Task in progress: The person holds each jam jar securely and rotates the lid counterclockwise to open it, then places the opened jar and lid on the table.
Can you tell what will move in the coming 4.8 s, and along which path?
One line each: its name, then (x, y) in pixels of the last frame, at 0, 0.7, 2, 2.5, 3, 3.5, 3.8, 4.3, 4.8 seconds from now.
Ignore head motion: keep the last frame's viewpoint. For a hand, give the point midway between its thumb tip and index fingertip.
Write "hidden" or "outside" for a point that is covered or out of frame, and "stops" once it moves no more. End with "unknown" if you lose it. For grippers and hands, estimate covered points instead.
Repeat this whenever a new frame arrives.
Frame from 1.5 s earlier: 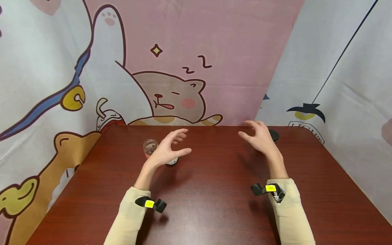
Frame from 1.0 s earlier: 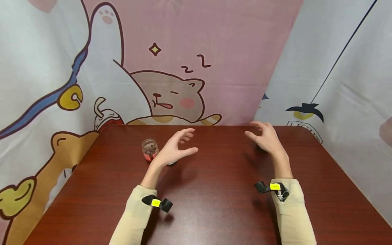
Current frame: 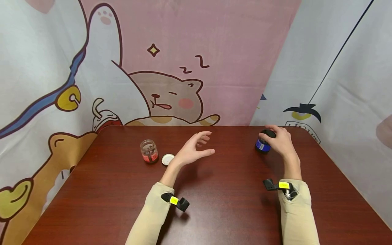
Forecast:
glass jam jar with blue label: (263, 144) (263, 144) (256, 147) (255, 148) (254, 149) (255, 150) (255, 151) (254, 149) (252, 145)
black jar lid with white underside: (268, 134) (268, 134) (259, 139) (257, 139) (257, 140) (258, 141) (258, 142) (258, 140) (258, 136)
left hand: (217, 142) (229, 146) (252, 156) (256, 156) (256, 152) (258, 151) (258, 150) (260, 149) (260, 145)
right hand: (269, 130) (269, 135) (263, 140) (261, 141) (262, 143) (261, 143) (261, 145) (261, 144) (261, 139)

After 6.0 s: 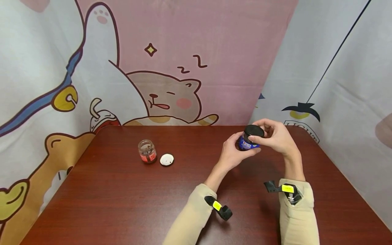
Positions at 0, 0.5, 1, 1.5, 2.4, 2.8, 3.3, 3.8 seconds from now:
glass jam jar with blue label: (249, 141) (243, 139) (239, 140) (233, 142) (219, 145) (210, 148) (204, 149) (202, 147)
black jar lid with white underside: (254, 131) (249, 130) (243, 130) (237, 132) (222, 136) (213, 138) (208, 141) (206, 139)
left hand: (258, 142) (254, 141) (249, 141) (244, 143) (229, 147) (221, 151) (215, 152) (212, 152)
right hand: (256, 134) (252, 133) (245, 133) (239, 134) (224, 139) (215, 142) (210, 144) (208, 143)

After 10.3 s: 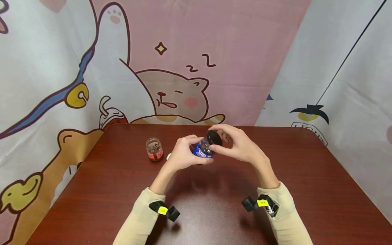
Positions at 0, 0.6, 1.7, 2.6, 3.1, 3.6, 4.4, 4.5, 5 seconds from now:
glass jam jar with blue label: (205, 148) (202, 142) (195, 138) (195, 141) (198, 144) (196, 145) (195, 147) stops
black jar lid with white underside: (214, 138) (219, 132) (219, 132) (218, 135) (218, 138) (216, 143) (215, 149) (215, 149) (213, 152)
left hand: (215, 152) (212, 147) (204, 140) (204, 144) (207, 147) (205, 148) (204, 150) stops
right hand: (215, 140) (223, 133) (223, 132) (221, 137) (221, 141) (220, 145) (219, 150) stops

